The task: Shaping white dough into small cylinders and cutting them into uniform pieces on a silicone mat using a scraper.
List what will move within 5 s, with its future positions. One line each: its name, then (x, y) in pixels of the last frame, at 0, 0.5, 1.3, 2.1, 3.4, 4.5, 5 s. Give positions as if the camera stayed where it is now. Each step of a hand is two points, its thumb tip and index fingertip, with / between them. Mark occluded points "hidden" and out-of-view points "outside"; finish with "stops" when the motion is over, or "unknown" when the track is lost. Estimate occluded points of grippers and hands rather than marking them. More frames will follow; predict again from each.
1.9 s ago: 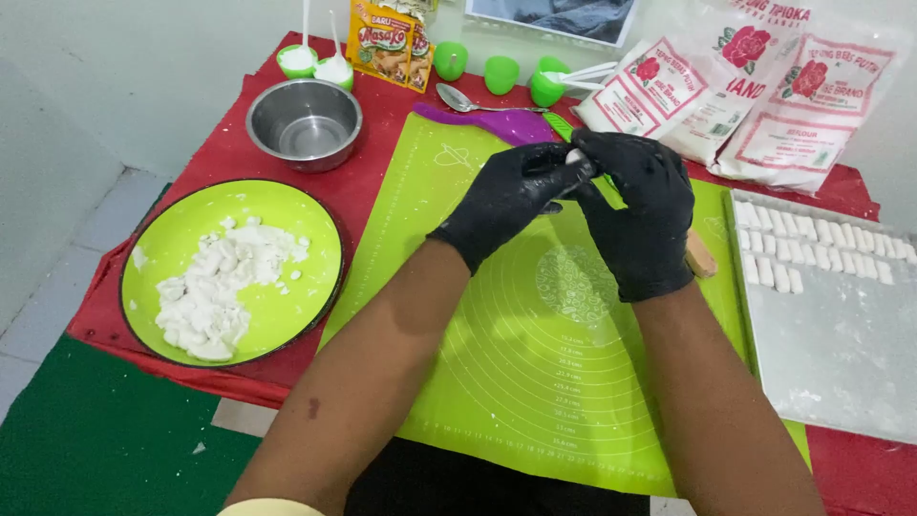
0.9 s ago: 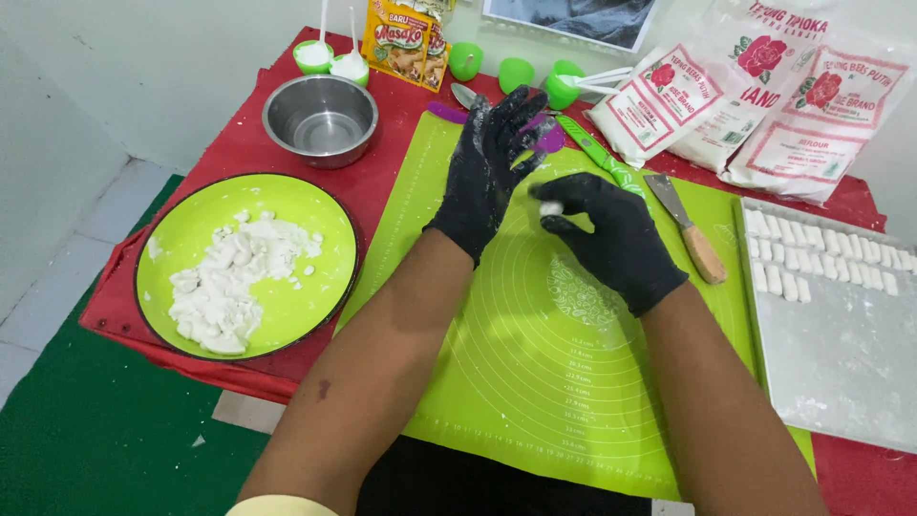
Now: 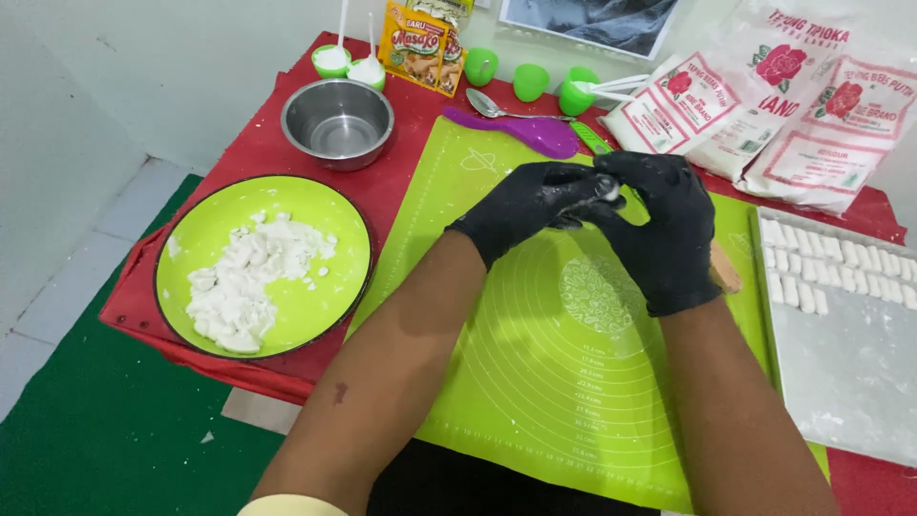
small white dough piece: (608, 188) hidden hidden hidden (620, 167) (620, 159) (616, 177)
left hand: (609, 184)/(606, 176) (543, 133)/(592, 130) (567, 176)/(568, 136) (568, 174)/(584, 154) (616, 172)/(617, 153) (610, 169)/(611, 145) (616, 182)/(612, 153)
right hand: (587, 198)/(602, 159) (553, 212)/(538, 162) (541, 214)/(558, 149) (601, 170)/(611, 136) (596, 183)/(630, 133) (620, 169)/(641, 143) (599, 191)/(620, 154)

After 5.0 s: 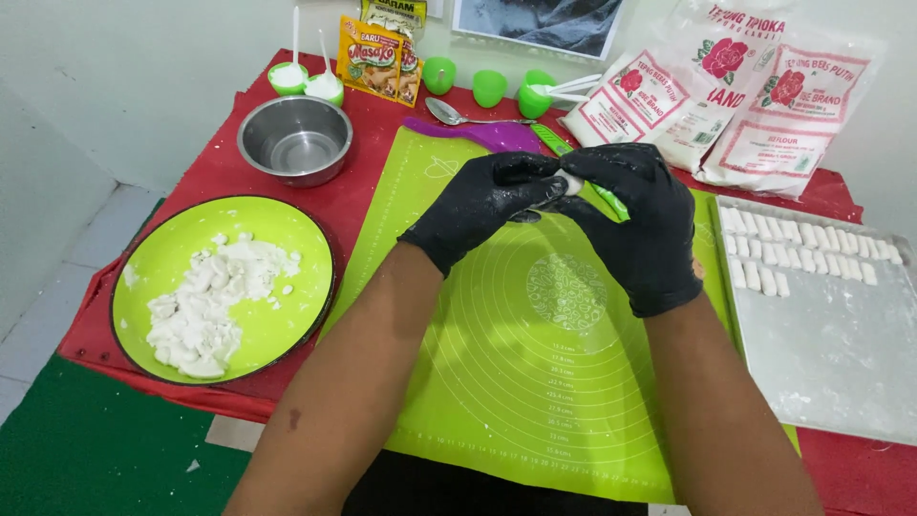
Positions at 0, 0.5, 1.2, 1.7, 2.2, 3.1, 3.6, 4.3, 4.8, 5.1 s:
small white dough piece: (569, 182) (567, 187) (545, 242) (540, 255) (531, 254) (564, 300) (568, 305) (574, 313) (536, 269) (516, 247)
left hand: (569, 187)/(565, 158) (560, 198)/(558, 174) (522, 142)/(537, 157) (525, 168)/(516, 178) (513, 178)/(510, 178) (437, 127)/(462, 113) (401, 120)/(416, 101) (447, 131)/(465, 114) (421, 120)/(441, 101) (405, 114)/(414, 101)
right hand: (554, 196)/(569, 159) (554, 205)/(562, 170) (538, 258)/(536, 239) (535, 266)/(526, 250) (530, 262)/(520, 250) (581, 366)/(574, 290) (446, 205)/(422, 161) (605, 402)/(580, 324) (490, 286)/(479, 228) (452, 174)/(432, 134)

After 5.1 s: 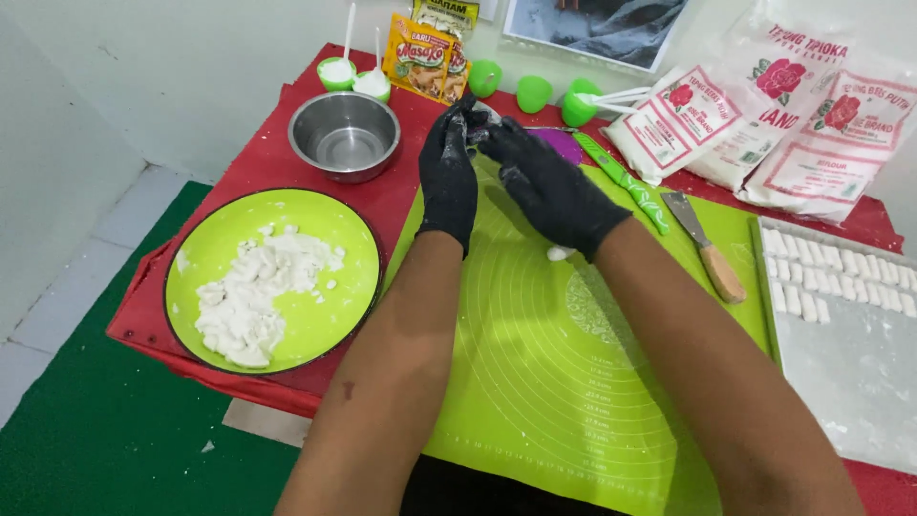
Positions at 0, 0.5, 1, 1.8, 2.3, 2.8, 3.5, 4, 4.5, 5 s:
small white dough piece: (560, 252) (597, 301) hidden hidden (631, 339) (555, 251) (618, 311) (619, 313) stops
left hand: (454, 112)/(462, 99) (492, 130)/(507, 116) (485, 127)/(502, 111) (469, 124)/(478, 106) (475, 126)/(487, 109) (454, 122)/(463, 101) (470, 123)/(483, 108) (462, 122)/(475, 103) (456, 121)/(463, 100) (478, 125)/(488, 107)
right hand: (501, 175)/(484, 133) (611, 390)/(597, 311) (558, 340)/(548, 269) (556, 336)/(547, 258) (628, 391)/(638, 304) (489, 180)/(470, 137) (643, 418)/(619, 338) (526, 295)/(516, 232) (500, 244)/(493, 185) (658, 420)/(647, 335)

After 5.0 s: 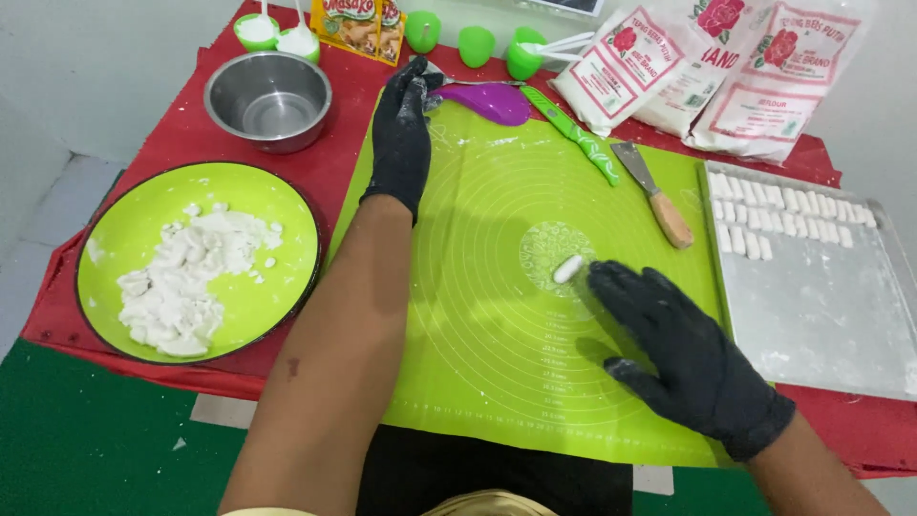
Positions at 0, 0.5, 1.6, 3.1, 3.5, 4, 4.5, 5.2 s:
small white dough piece: (567, 269) hidden (568, 277) (499, 202) stops
left hand: (414, 82)/(423, 61) (396, 80)/(406, 59) (414, 83)/(427, 67) (484, 214)/(497, 165) stops
right hand: (605, 364)/(592, 283) (457, 241)/(437, 180) (599, 352)/(600, 270) (504, 208)/(504, 184) (499, 212)/(502, 187) (501, 202)/(502, 198) (503, 199)/(504, 186) (522, 202)/(517, 193)

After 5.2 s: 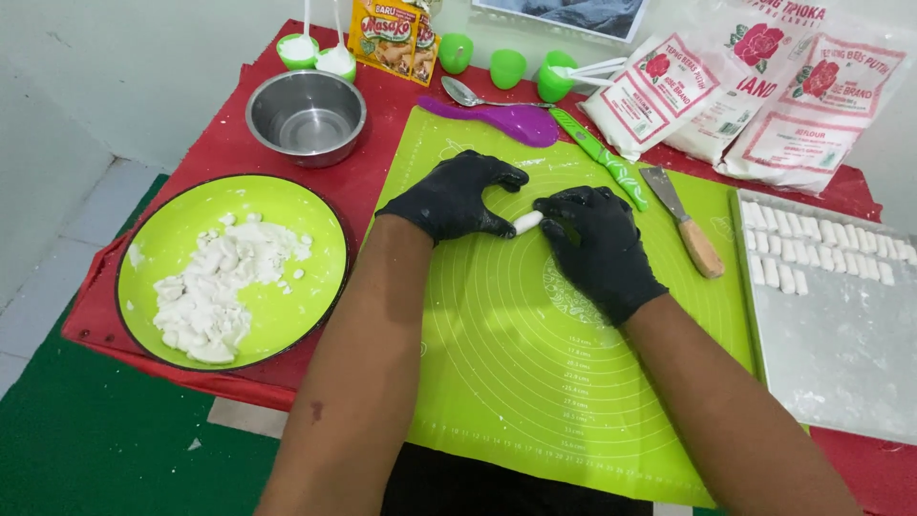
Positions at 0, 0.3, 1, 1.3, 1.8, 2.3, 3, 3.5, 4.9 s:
small white dough piece: (527, 222) (528, 222) (524, 226) (522, 228) (518, 232) (528, 226) (534, 239) (539, 250) (584, 284)
left hand: (513, 236)/(524, 183) (517, 235)/(527, 181) (514, 166)/(515, 158) (513, 167)/(516, 158) (505, 185)/(517, 162) (516, 237)/(524, 171) (501, 211)/(525, 173) (501, 209)/(525, 173) (497, 187)/(519, 168)
right hand: (546, 222)/(542, 213) (549, 224)/(543, 214) (525, 236)/(503, 213) (535, 233)/(508, 220) (536, 235)/(510, 214) (549, 227)/(538, 211) (549, 241)/(522, 227) (546, 253)/(526, 224) (634, 339)/(623, 287)

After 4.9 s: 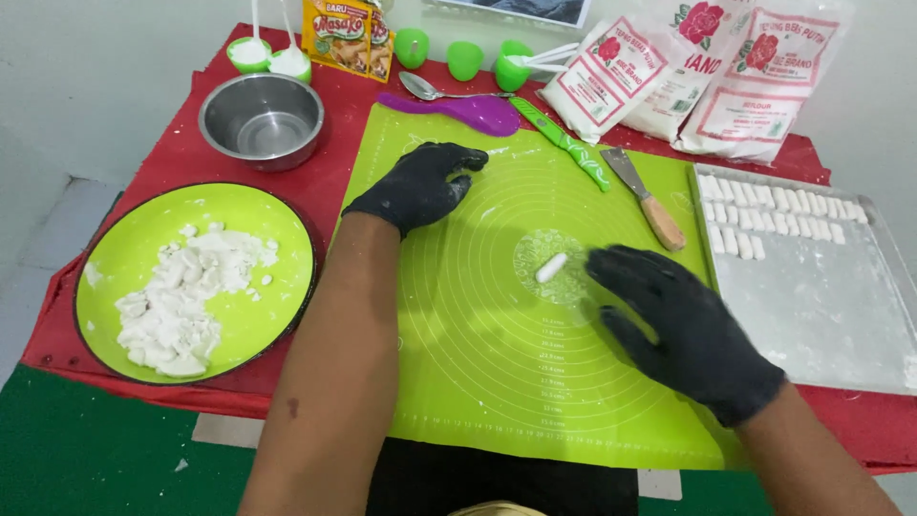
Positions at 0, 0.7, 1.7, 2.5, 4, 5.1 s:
small white dough piece: (552, 267) (493, 230) hidden hidden hidden (464, 219)
left hand: (464, 179)/(484, 159) (406, 87)/(411, 55) (456, 138)/(461, 117) (441, 120)/(441, 99) (422, 107)/(422, 81) (369, 93)/(375, 64)
right hand: (603, 316)/(588, 266) (422, 168)/(398, 141) (517, 327)/(500, 258) (481, 299)/(464, 227) (495, 314)/(473, 239) (416, 167)/(396, 125)

